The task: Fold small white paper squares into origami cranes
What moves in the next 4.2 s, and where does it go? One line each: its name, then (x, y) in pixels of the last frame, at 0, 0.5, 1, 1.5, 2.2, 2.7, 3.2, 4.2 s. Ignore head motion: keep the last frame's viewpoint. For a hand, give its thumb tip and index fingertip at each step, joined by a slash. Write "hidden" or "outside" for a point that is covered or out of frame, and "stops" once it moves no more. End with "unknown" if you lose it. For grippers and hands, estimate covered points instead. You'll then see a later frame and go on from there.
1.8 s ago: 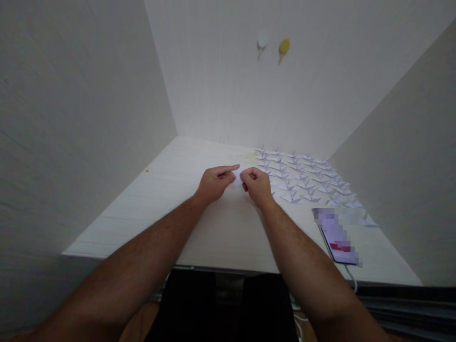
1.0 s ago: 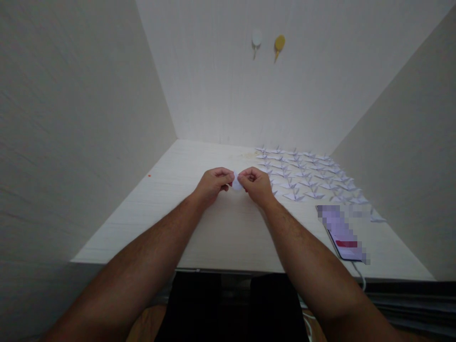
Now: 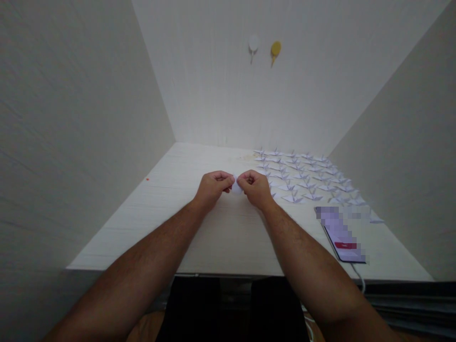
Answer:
right hand: (237, 179)/(240, 181) (237, 179)/(240, 182) (236, 180)/(239, 182) (235, 182)/(238, 184) (232, 186)/(236, 192) (240, 178)/(241, 179) (238, 178)/(240, 179) (237, 182)/(238, 180)

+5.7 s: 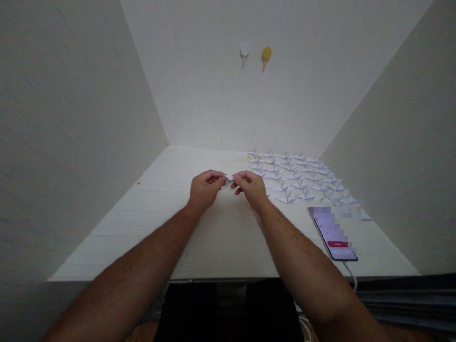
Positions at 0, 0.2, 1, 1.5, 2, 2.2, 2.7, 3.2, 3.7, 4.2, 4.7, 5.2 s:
small white origami paper: (228, 180) (229, 181) (228, 184) (229, 185) (228, 188) (229, 189) (230, 190) (229, 182) stops

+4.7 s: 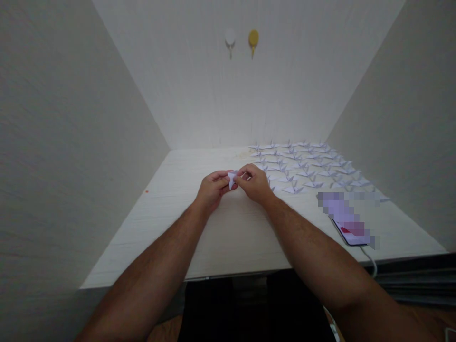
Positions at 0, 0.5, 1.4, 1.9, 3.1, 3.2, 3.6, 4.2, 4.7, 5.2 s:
left hand: (233, 178)/(233, 173) (233, 178)/(232, 173) (238, 186)/(238, 174) (238, 185)/(238, 174) (237, 184)/(237, 174) (237, 184)/(237, 175) (237, 183)/(237, 175) (237, 183)/(237, 176) (237, 179)/(238, 177) (239, 178)/(240, 176)

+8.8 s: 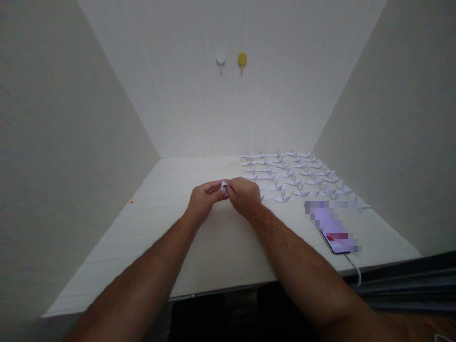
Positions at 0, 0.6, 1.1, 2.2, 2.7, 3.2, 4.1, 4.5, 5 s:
left hand: (228, 192)/(227, 181) (227, 192)/(226, 182) (225, 190)/(226, 185) (223, 186)/(223, 186) (223, 187)/(224, 183) (221, 186)/(225, 183) (223, 187)/(225, 184) (216, 184)/(215, 178) (225, 188)/(222, 190)

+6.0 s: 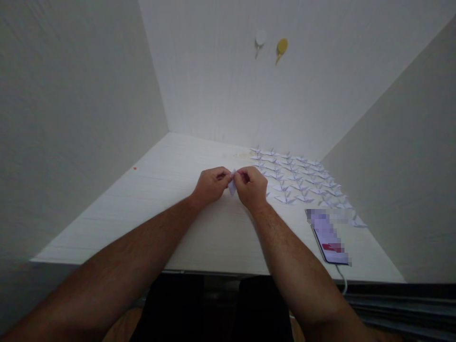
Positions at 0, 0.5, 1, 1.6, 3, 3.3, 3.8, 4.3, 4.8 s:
small white origami paper: (232, 183) (233, 185) (233, 184) (228, 174) (228, 177) (229, 177) (227, 177) (227, 178) (226, 180)
left hand: (234, 175)/(233, 180) (234, 177)/(234, 181) (235, 177)/(233, 179) (228, 167)/(225, 171) (228, 169)/(229, 169) (231, 170)/(230, 170) (227, 167)/(225, 169) (228, 166)/(228, 169) (226, 169)/(226, 169)

